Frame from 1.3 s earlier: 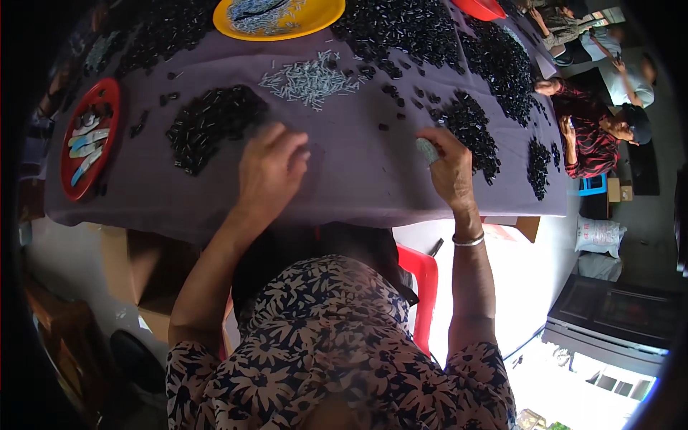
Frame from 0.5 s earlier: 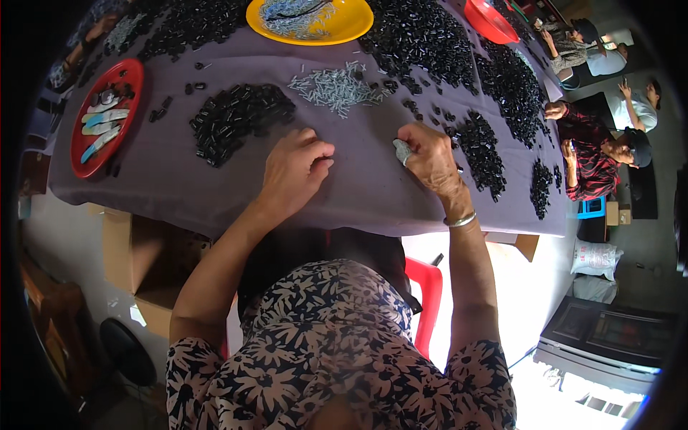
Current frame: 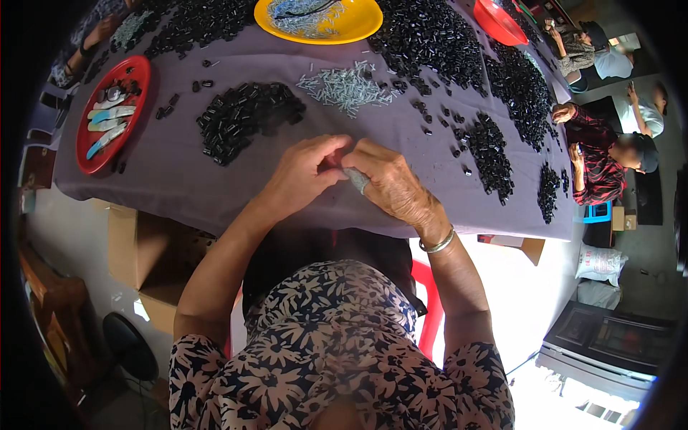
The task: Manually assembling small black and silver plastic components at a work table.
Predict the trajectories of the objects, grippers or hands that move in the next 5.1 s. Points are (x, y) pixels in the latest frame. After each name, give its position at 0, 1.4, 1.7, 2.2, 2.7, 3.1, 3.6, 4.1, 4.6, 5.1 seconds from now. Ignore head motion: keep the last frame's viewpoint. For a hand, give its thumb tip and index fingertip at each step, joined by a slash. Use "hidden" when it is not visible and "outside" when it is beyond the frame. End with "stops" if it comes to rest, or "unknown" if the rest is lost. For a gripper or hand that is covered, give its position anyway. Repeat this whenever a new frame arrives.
small black plastic shell: hidden (353, 166) (352, 161) (336, 154) (340, 155) (344, 153) (338, 151) (337, 152) stops
left hand: (343, 176)/(348, 143) (329, 157)/(339, 146) (348, 171)/(353, 155) (335, 160)/(334, 155) (340, 162)/(342, 154) (343, 161)/(341, 155) (344, 160)/(339, 154) (335, 159)/(330, 150) (329, 159)/(319, 154) (332, 161)/(332, 151)
right hand: (361, 174)/(346, 163) (386, 155)/(382, 145) (366, 164)/(367, 153) (389, 109)/(389, 100) (380, 127)/(383, 124) (356, 150)/(349, 144) (366, 156)/(344, 149) (352, 157)/(341, 147) (341, 154)/(338, 148) (467, 153)/(466, 145)

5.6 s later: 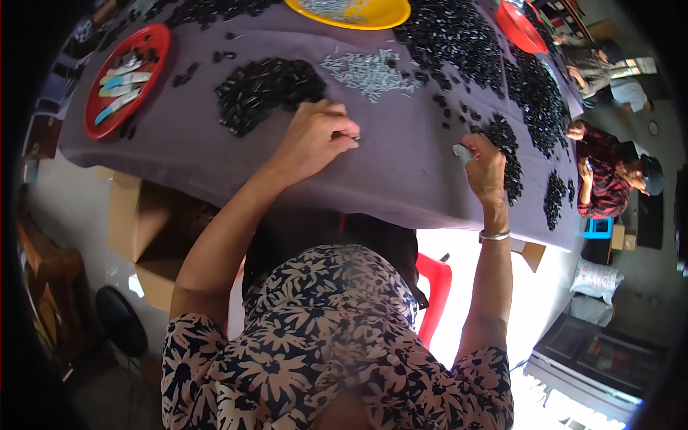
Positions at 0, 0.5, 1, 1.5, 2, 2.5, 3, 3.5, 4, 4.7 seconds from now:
left hand: (352, 144)/(350, 136) (354, 147)/(350, 140) (340, 147)/(337, 135) (340, 147)/(334, 137) (338, 152)/(336, 143) (305, 107)/(307, 79) (385, 164)/(399, 151) (376, 152)/(389, 143) (370, 151)/(374, 150) (380, 177)/(388, 177)
right hand: (456, 148)/(462, 140) (367, 140)/(366, 129) (351, 140)/(349, 130) (340, 140)/(341, 133) (341, 153)/(345, 152) (411, 139)/(404, 144) (388, 134)/(393, 130) (386, 134)/(394, 128) (375, 137)/(392, 126) (388, 133)/(390, 127)

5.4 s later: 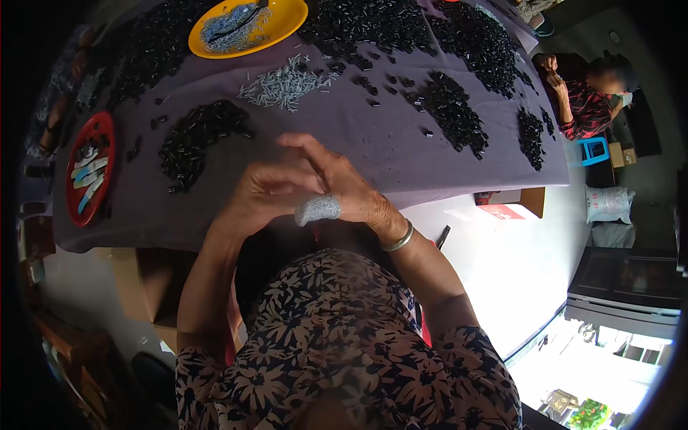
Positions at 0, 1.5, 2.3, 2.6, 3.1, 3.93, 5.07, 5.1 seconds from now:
left hand: (310, 201)/(317, 188) (305, 167)/(302, 157) (306, 168)/(305, 160) (308, 169)/(308, 161) (306, 169)/(307, 145) (295, 160)/(294, 148) (298, 161)/(293, 155) (298, 162)/(293, 156)
right hand: (287, 218)/(285, 142) (423, 95)/(419, 87) (405, 109)/(395, 104) (410, 112)/(410, 113) (306, 160)/(307, 153) (315, 140)/(312, 134) (302, 150)/(300, 143) (303, 150)/(300, 143)

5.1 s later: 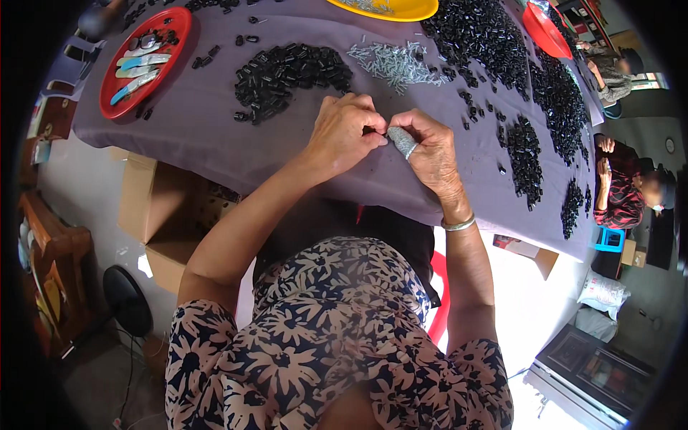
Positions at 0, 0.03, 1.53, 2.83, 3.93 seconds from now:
right hand: (391, 133)/(392, 127) (391, 133)/(392, 127) (471, 121)/(475, 112) (391, 135)/(395, 133) (386, 138)/(392, 135)

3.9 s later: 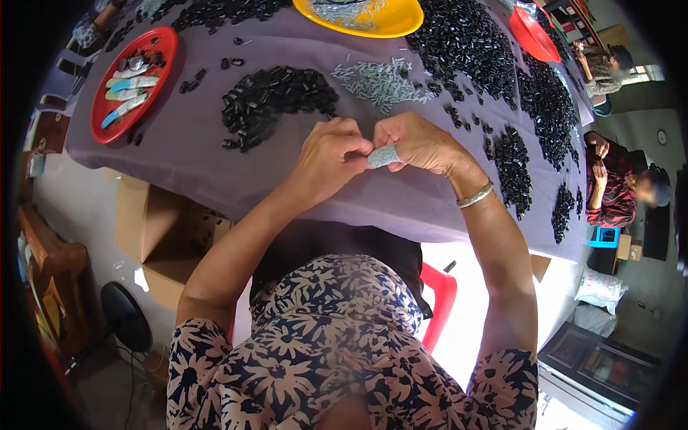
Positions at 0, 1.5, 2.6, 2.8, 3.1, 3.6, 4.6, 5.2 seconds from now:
left hand: (363, 162)/(366, 156) (367, 165)/(370, 142) (366, 172)/(372, 163) (368, 171)/(373, 161) (365, 173)/(369, 167) (367, 172)/(373, 164) (373, 161)/(386, 134) (373, 159)/(388, 127)
right hand: (370, 158)/(377, 154) (421, 135)/(424, 128) (409, 115)/(412, 110) (424, 118)/(426, 112) (396, 107)/(399, 99) (435, 112)/(434, 105) (388, 157)/(388, 149) (387, 158)/(386, 148)

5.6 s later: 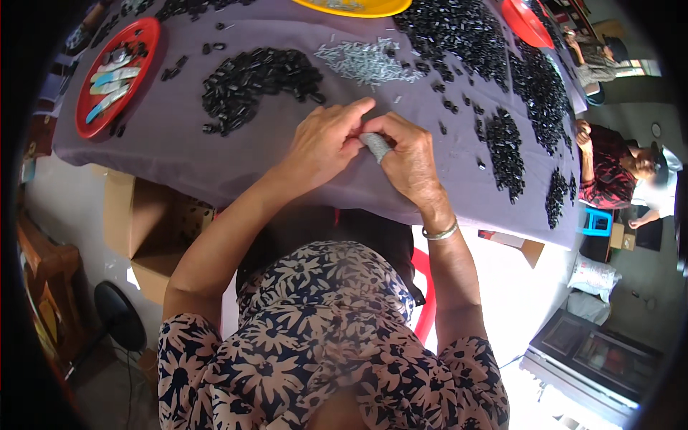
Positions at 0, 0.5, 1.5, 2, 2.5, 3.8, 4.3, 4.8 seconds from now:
left hand: (354, 141)/(371, 101) (353, 142)/(369, 108) (362, 144)/(375, 120) (360, 144)/(376, 123) (363, 145)/(376, 118) (372, 151)/(384, 114) (361, 156)/(379, 128) (298, 105)/(301, 87)
right hand: (368, 138)/(366, 129) (396, 136)/(396, 126) (457, 113)/(461, 105) (416, 124)/(417, 116) (382, 142)/(378, 131) (370, 142)/(373, 137) (365, 155)/(368, 149) (449, 140)/(451, 135)

